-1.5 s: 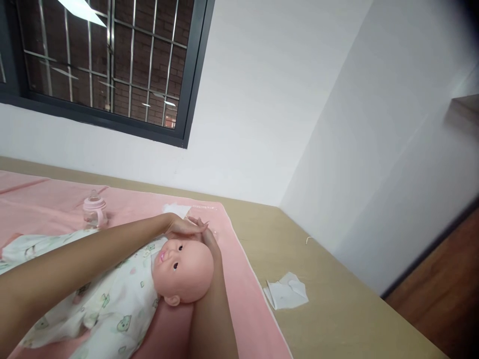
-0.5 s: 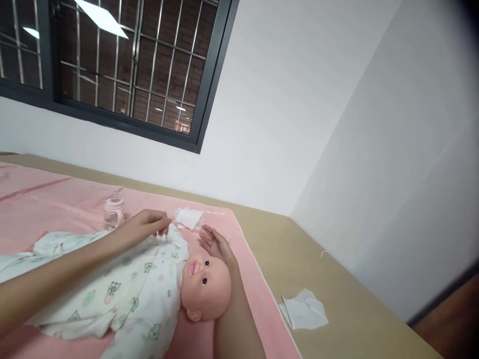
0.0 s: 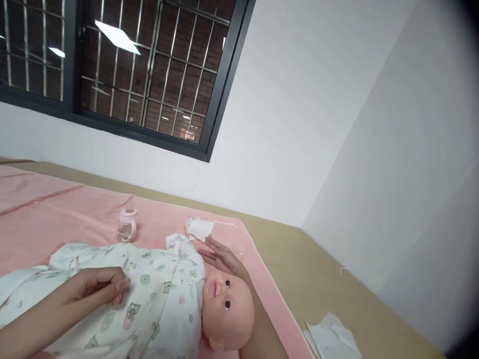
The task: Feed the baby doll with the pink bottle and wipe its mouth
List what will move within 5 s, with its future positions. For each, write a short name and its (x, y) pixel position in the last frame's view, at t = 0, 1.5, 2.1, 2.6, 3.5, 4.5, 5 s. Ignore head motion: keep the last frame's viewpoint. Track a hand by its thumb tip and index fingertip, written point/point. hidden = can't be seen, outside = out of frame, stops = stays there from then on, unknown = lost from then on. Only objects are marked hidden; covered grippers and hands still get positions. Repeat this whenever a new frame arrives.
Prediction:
white tissue: (200, 228) (204, 282) (187, 304) (196, 311) (202, 308) (206, 296) (206, 294)
left hand: (125, 287)/(114, 309) (191, 273)/(189, 268) (197, 285)/(183, 280) (202, 290)/(198, 293) (199, 284)/(199, 290) (200, 274)/(202, 286) (197, 274)/(204, 286)
right hand: (212, 248)/(208, 238) (200, 254)/(213, 254) (234, 213)/(223, 226) (222, 237)/(212, 245) (218, 247)/(213, 250) stops

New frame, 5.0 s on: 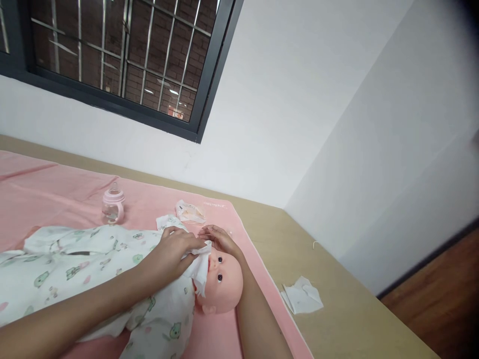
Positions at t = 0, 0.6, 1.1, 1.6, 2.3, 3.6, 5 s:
white tissue: (200, 267) (200, 269) (196, 259) (195, 276) (194, 281) (196, 274) (199, 279)
left hand: (193, 251)/(199, 261) (189, 259)/(197, 272) (200, 250)/(189, 259) (200, 274)/(180, 271) (194, 262)/(187, 272) (182, 260)/(212, 270) (201, 274)/(185, 281)

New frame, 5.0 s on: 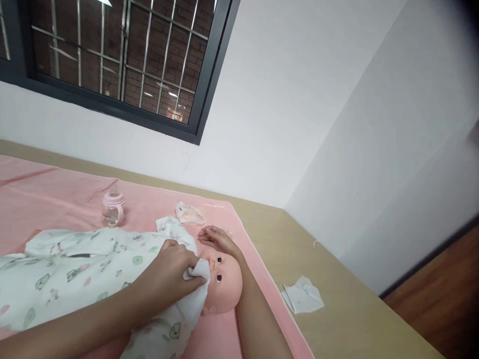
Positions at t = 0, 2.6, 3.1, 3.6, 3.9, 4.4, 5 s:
white tissue: (198, 279) (201, 276) (194, 295) (194, 273) (194, 265) (197, 270) (198, 269)
left hand: (200, 274)/(184, 281) (188, 265)/(203, 272) (200, 270)/(185, 287) (194, 264)/(183, 273) (193, 260)/(189, 270) (189, 258)/(205, 264) (187, 260)/(208, 265)

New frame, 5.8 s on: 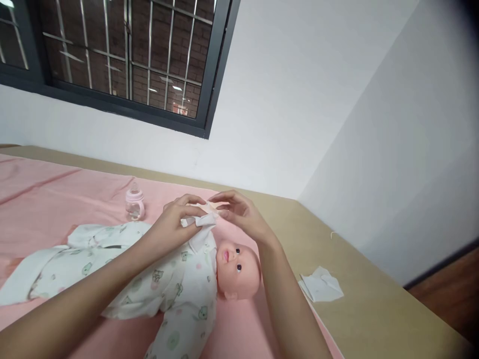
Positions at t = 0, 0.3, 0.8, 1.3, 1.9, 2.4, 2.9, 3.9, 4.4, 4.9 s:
white tissue: (201, 227) (144, 187) (113, 194) (192, 199) (191, 199) (199, 200) stops
pink baby bottle: (135, 203) (135, 203) (134, 202) (132, 201) (135, 202) (136, 202) (136, 189) (182, 216) (178, 222) (175, 226)
clear bottle cap: (240, 226) (240, 226) (240, 226) (240, 226) (240, 226) (240, 226) (235, 224) (206, 214) (204, 220) (202, 225)
left hand: (206, 221)/(211, 225) (185, 201)/(196, 200) (158, 183)/(164, 172) (129, 203)/(133, 186) (133, 207)/(136, 195) (137, 207)/(135, 195) (138, 195)/(139, 180) (175, 229)/(199, 197) (170, 235)/(197, 203) (165, 237)/(195, 209)
right hand: (221, 210)/(217, 200) (195, 203)/(196, 199) (191, 197)/(197, 198) (219, 193)/(213, 191) (215, 202)/(211, 195) (240, 213)/(236, 208) unknown

